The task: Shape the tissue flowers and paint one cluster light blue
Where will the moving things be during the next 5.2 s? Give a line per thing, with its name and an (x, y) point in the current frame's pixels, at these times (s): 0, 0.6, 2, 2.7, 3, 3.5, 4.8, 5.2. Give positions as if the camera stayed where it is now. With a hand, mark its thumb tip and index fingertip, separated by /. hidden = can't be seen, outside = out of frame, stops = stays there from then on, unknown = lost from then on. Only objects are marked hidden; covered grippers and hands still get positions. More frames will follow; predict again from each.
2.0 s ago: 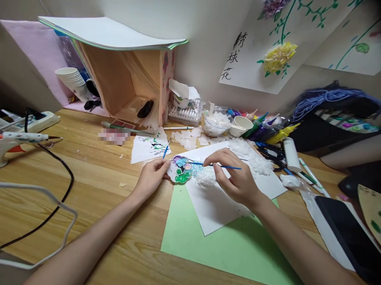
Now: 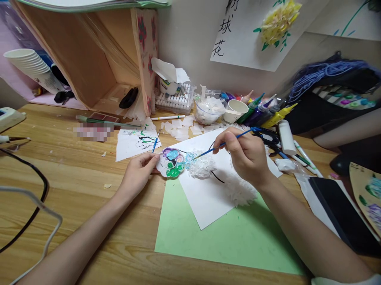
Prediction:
blue paintbrush: (223, 144) (216, 141) (221, 151) (224, 151) (226, 151) (223, 153) (238, 149) (226, 152)
right hand: (225, 135)/(215, 152) (227, 132)/(210, 142) (216, 148)/(215, 157) (218, 148)/(216, 157) (219, 148)/(217, 157) (218, 149)/(216, 158) (235, 143)/(222, 155) (224, 148)/(218, 158)

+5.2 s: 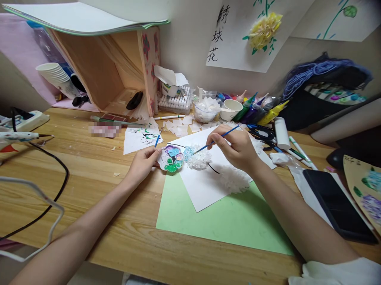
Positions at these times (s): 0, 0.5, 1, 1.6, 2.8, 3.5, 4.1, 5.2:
blue paintbrush: (215, 141) (216, 140) (213, 141) (211, 146) (226, 199) (204, 146) (223, 134) (223, 134)
right hand: (212, 137)/(209, 147) (211, 137)/(208, 147) (210, 138)/(207, 146) (207, 146)/(204, 153) (203, 179)/(196, 173) (202, 147)/(195, 150) (219, 130)/(213, 142) (220, 128)/(214, 142)

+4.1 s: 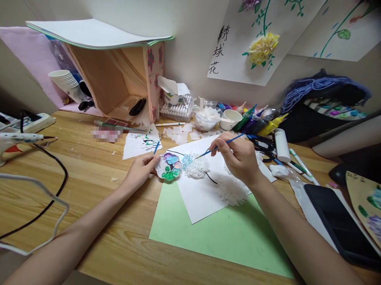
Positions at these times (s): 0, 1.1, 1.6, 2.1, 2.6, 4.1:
blue paintbrush: (220, 146) (221, 145) (219, 146) (218, 146) (219, 147) (232, 163)
right hand: (216, 141)/(211, 152) (217, 140)/(211, 153) (215, 140)/(211, 152) (215, 141)/(211, 153) (215, 143)/(210, 153) (233, 161)/(224, 164)

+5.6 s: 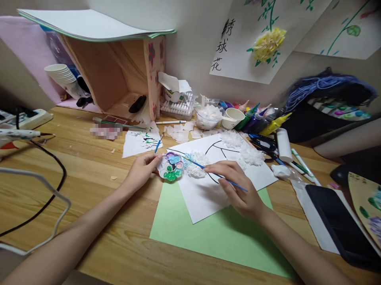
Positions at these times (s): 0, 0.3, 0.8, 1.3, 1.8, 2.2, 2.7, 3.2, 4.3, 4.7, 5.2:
blue paintbrush: (215, 173) (208, 177) (236, 173) (236, 176) (236, 176) (236, 177) (236, 176) (237, 174) (234, 169) (219, 172) (210, 176)
right hand: (220, 179)/(207, 171) (210, 183)/(198, 175) (243, 175)/(231, 174) (241, 176)/(231, 176) (238, 177)/(229, 176) (238, 178)/(228, 178) (238, 178)/(227, 178) (242, 173)/(230, 175) (242, 165)/(228, 171) (225, 178)/(212, 173) (214, 182)/(202, 176)

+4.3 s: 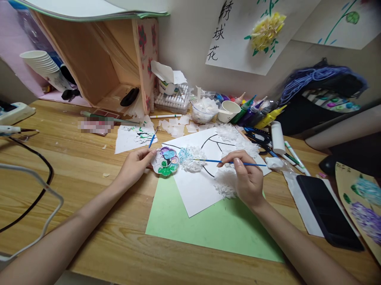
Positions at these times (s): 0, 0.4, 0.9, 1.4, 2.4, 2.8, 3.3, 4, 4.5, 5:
blue paintbrush: (230, 162) (215, 166) (206, 170) (235, 160) (235, 165) (233, 165) (221, 163) (231, 160) (232, 162) (228, 162)
right hand: (238, 158)/(224, 165) (221, 171)/(208, 167) (210, 176)/(198, 170) (242, 157)/(231, 161) (240, 163)/(229, 168) (237, 163)/(225, 167) (229, 167)/(218, 166) (240, 162)/(225, 163) (239, 158)/(225, 166) (236, 158)/(223, 165)

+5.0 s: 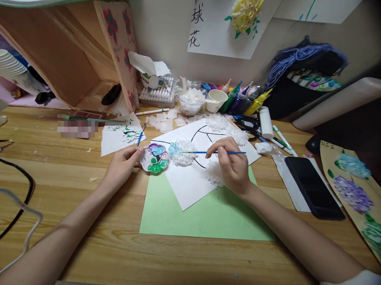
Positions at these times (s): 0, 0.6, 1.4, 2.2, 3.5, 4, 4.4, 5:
blue paintbrush: (214, 153) (219, 152) (215, 152) (193, 165) (218, 156) (222, 156) (216, 158) (219, 155)
right hand: (222, 148)/(209, 156) (226, 148)/(212, 156) (223, 150)/(210, 157) (200, 169)/(188, 166) (226, 153)/(216, 161) (226, 153)/(216, 161) (222, 153)/(213, 162) (226, 151)/(215, 160)

